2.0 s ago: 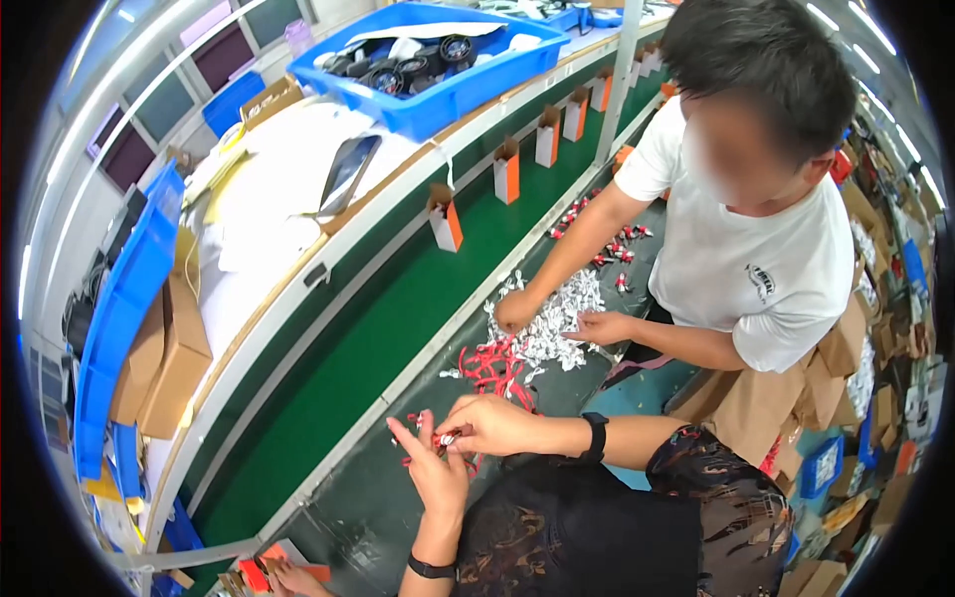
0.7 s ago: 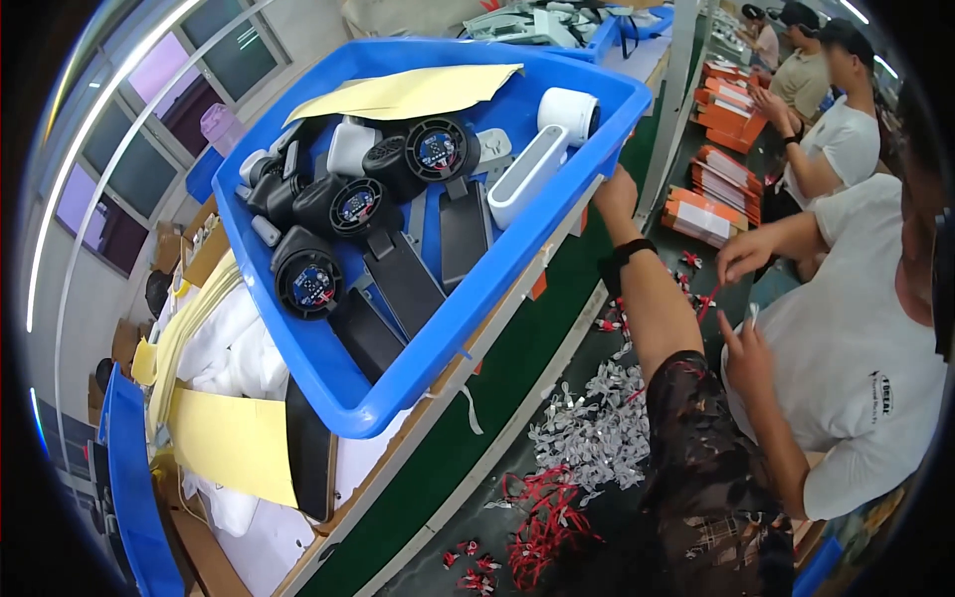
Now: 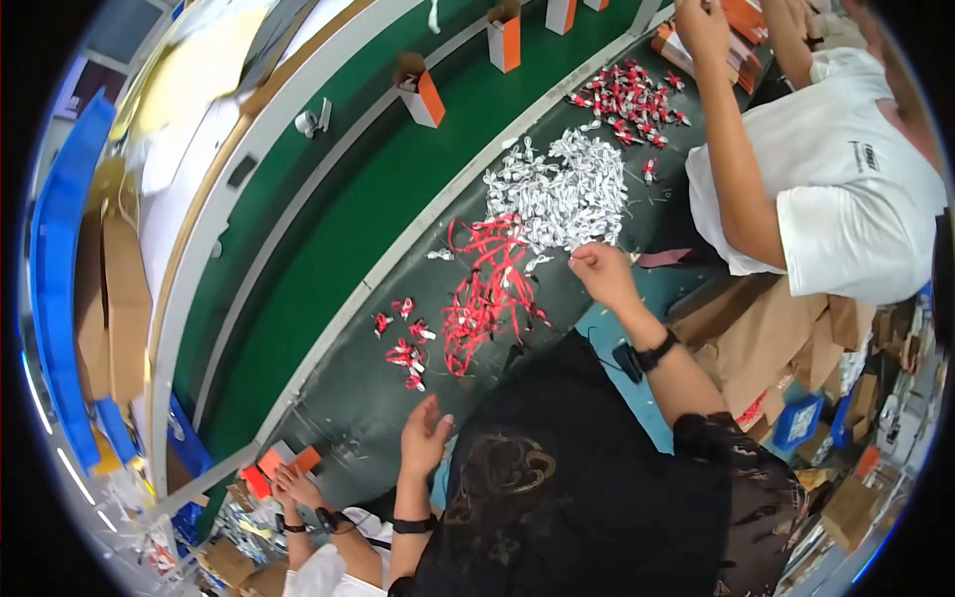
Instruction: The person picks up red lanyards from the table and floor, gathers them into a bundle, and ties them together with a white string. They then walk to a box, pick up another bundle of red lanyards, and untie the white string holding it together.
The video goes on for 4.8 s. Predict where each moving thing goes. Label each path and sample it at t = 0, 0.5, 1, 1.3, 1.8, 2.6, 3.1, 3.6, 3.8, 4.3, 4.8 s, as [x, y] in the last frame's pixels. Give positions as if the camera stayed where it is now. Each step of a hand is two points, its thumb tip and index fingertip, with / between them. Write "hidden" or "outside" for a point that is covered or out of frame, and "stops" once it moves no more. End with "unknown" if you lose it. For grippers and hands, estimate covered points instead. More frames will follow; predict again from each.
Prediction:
small coiled white cable: hidden [534, 256] [566, 286] [570, 289] [457, 351] [454, 440] [590, 320] [519, 322] [459, 372] [457, 376] [483, 336]
red lanyard: hidden hidden [457, 360] [432, 366] [385, 380] [423, 392] [512, 354] [476, 360] [461, 383] [458, 394] [459, 366]
left hand: [447, 419]/[432, 398] [462, 440]/[444, 421] [456, 360]/[448, 361] [426, 364]/[425, 362] [333, 418]/[345, 400] [494, 400]/[483, 354] [480, 411]/[483, 393] [457, 394]/[445, 394] [461, 400]/[449, 396] [464, 407]/[453, 353] [447, 383]/[459, 378]
right hand: [574, 265]/[573, 258] [543, 261]/[540, 254] [564, 290]/[563, 280] [567, 293]/[562, 289] [451, 368]/[437, 345] [422, 474]/[395, 455] [536, 319]/[504, 317] [513, 355]/[511, 306] [474, 399]/[452, 362] [430, 394]/[444, 402] [467, 352]/[471, 349]

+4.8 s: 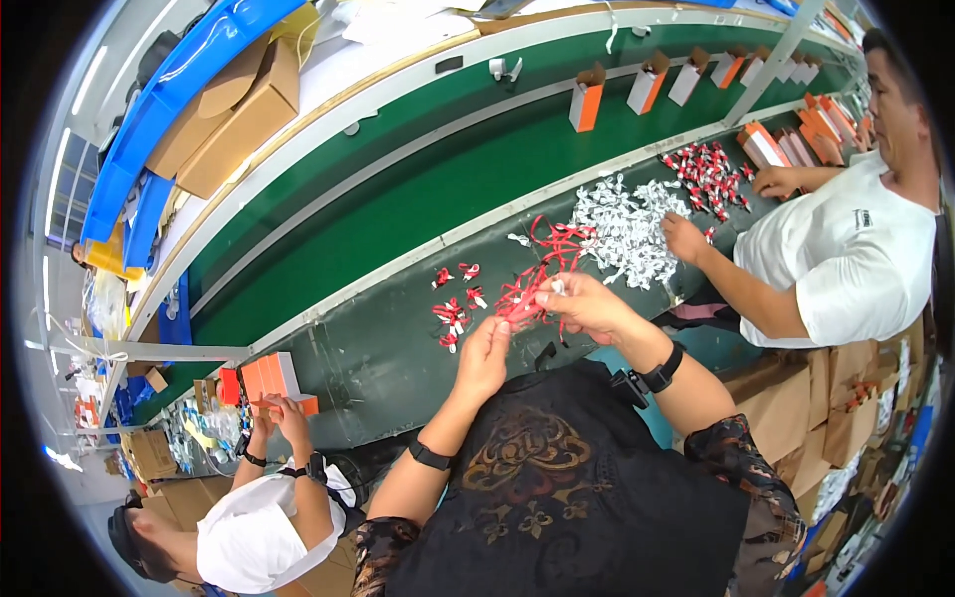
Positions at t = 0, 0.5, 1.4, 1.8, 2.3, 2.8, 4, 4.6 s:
small coiled white cable: [557, 287] [515, 309] [499, 306] [516, 330] [493, 323] [516, 334] [492, 262] [492, 262]
red lanyard: [522, 310] [495, 319] [512, 315] [503, 347] [499, 324] [516, 334] [492, 255] [492, 255]
left hand: [504, 324]/[514, 328] [480, 318]/[498, 328] [516, 334]/[521, 332] [509, 347]/[508, 344] [493, 334]/[501, 333] [527, 334]/[516, 319] [486, 361]/[476, 352] [549, 288]/[557, 283]
right hand: [539, 294]/[540, 297] [516, 321]/[507, 306] [520, 309]/[522, 304] [535, 356]/[528, 351] [507, 319]/[506, 316] [523, 330]/[522, 331] [566, 345]/[566, 340] [743, 291]/[728, 281]

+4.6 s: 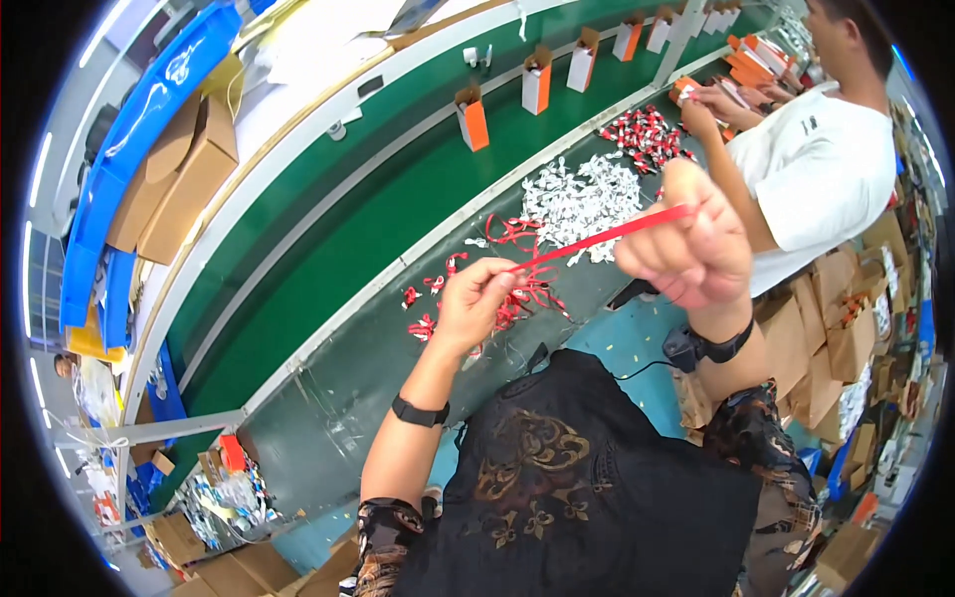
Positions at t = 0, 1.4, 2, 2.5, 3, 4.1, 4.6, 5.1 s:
small coiled white cable: hidden [511, 298] [483, 298] [515, 393] [473, 335] [385, 339] [390, 328] [390, 328]
red lanyard: [597, 239] [503, 299] [495, 309] [492, 347] [481, 328] [385, 343] [390, 328] [390, 328]
left hand: [511, 277]/[518, 271] [477, 308]/[471, 306] [502, 302]/[520, 305] [462, 321]/[455, 322] [478, 339]/[473, 340] [394, 338]/[395, 339] [403, 341]/[388, 341] [468, 406]/[461, 403]
right hand: [693, 223]/[676, 218] [515, 296]/[502, 295] [514, 300]/[497, 289] [530, 355]/[520, 352] [492, 332]/[488, 326] [529, 365]/[513, 357] [550, 315]/[550, 305] [523, 303]/[518, 298]

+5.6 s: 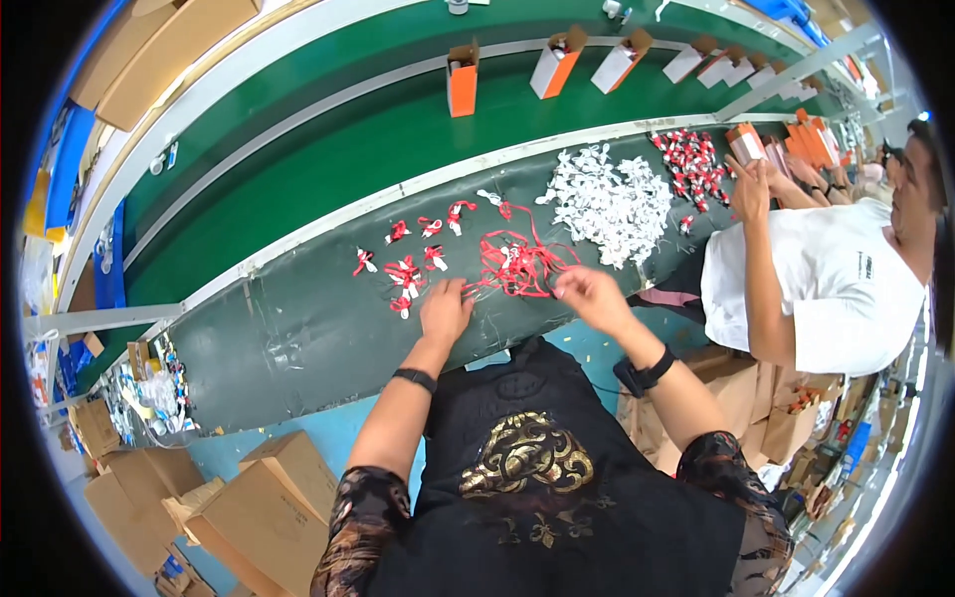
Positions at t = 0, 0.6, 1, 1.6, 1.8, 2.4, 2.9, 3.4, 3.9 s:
red lanyard: [475, 287] [538, 256] [758, 258] [436, 385] [357, 416] [426, 434] [512, 352] [466, 346] [528, 336]
loose tangle of red lanyards: [516, 263] [516, 263] [516, 263] [480, 277] [556, 258] [693, 174] [643, 199] stops
left hand: [470, 302]/[461, 289] [528, 260]/[520, 260] [809, 522]/[803, 358] unknown
right hand: [562, 293]/[561, 289] [553, 313]/[558, 300] [501, 287]/[531, 235] [497, 285]/[487, 277] [559, 254]/[559, 243] [698, 161]/[702, 150] [576, 239]/[555, 212] [506, 314]/[545, 324] [571, 311]/[565, 339]

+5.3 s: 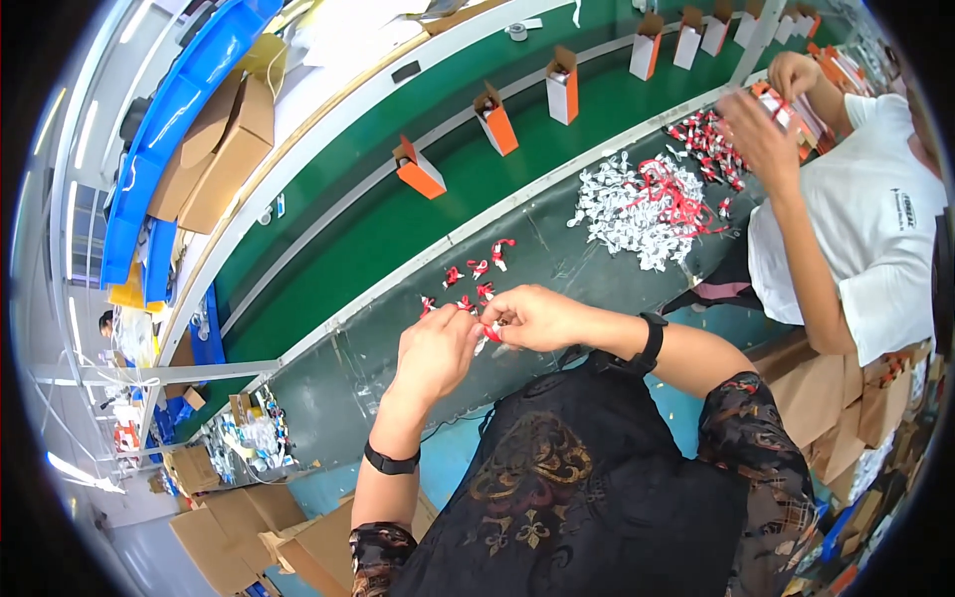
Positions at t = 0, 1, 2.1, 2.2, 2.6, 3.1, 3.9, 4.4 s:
red lanyard: [488, 331] [489, 339] [498, 335] [490, 313] [532, 317] [516, 235] hidden hidden
small coiled white cable: [491, 333] [463, 322] [500, 340] [490, 316] [535, 315] [518, 233] hidden hidden
left hand: [477, 330]/[467, 330] [448, 309]/[490, 298] [490, 316]/[491, 321] [489, 306]/[502, 306] [521, 317]/[539, 316] [524, 243]/[518, 247] [620, 381]/[631, 368] [630, 474]/[622, 464]
right hand: [494, 339]/[489, 332] [479, 332]/[473, 324] [507, 338]/[501, 321] [512, 322]/[503, 306] [552, 345]/[540, 322] [619, 379]/[615, 362] [620, 532]/[624, 527] [717, 491]/[723, 483]

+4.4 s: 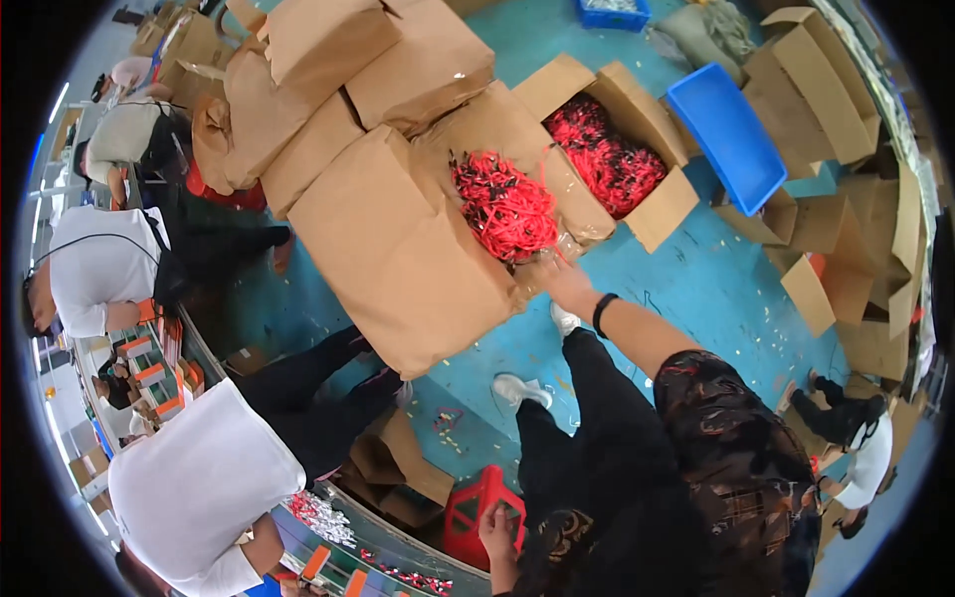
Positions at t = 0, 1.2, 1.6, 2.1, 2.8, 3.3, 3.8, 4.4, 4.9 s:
large bundle of red lanyards: [504, 206] [562, 219] [602, 236] [622, 317] [610, 287] [546, 275] [577, 249] [602, 255] [553, 371]
left hand: [499, 508]/[498, 504] [503, 400]/[496, 390] [544, 302]/[614, 269] [458, 307]/[522, 208] [402, 345]/[383, 270] [343, 418]/[310, 334] [452, 371]/[489, 352] [603, 326]/[539, 274] [531, 372]/[539, 333]
right hand: [552, 286]/[541, 274] [576, 198]/[556, 185] [647, 219]/[605, 229] [694, 341]/[679, 276] [735, 215]/[660, 192] [643, 163]/[578, 150] [650, 162]/[593, 153] [634, 108]/[578, 140] [627, 295]/[615, 272]

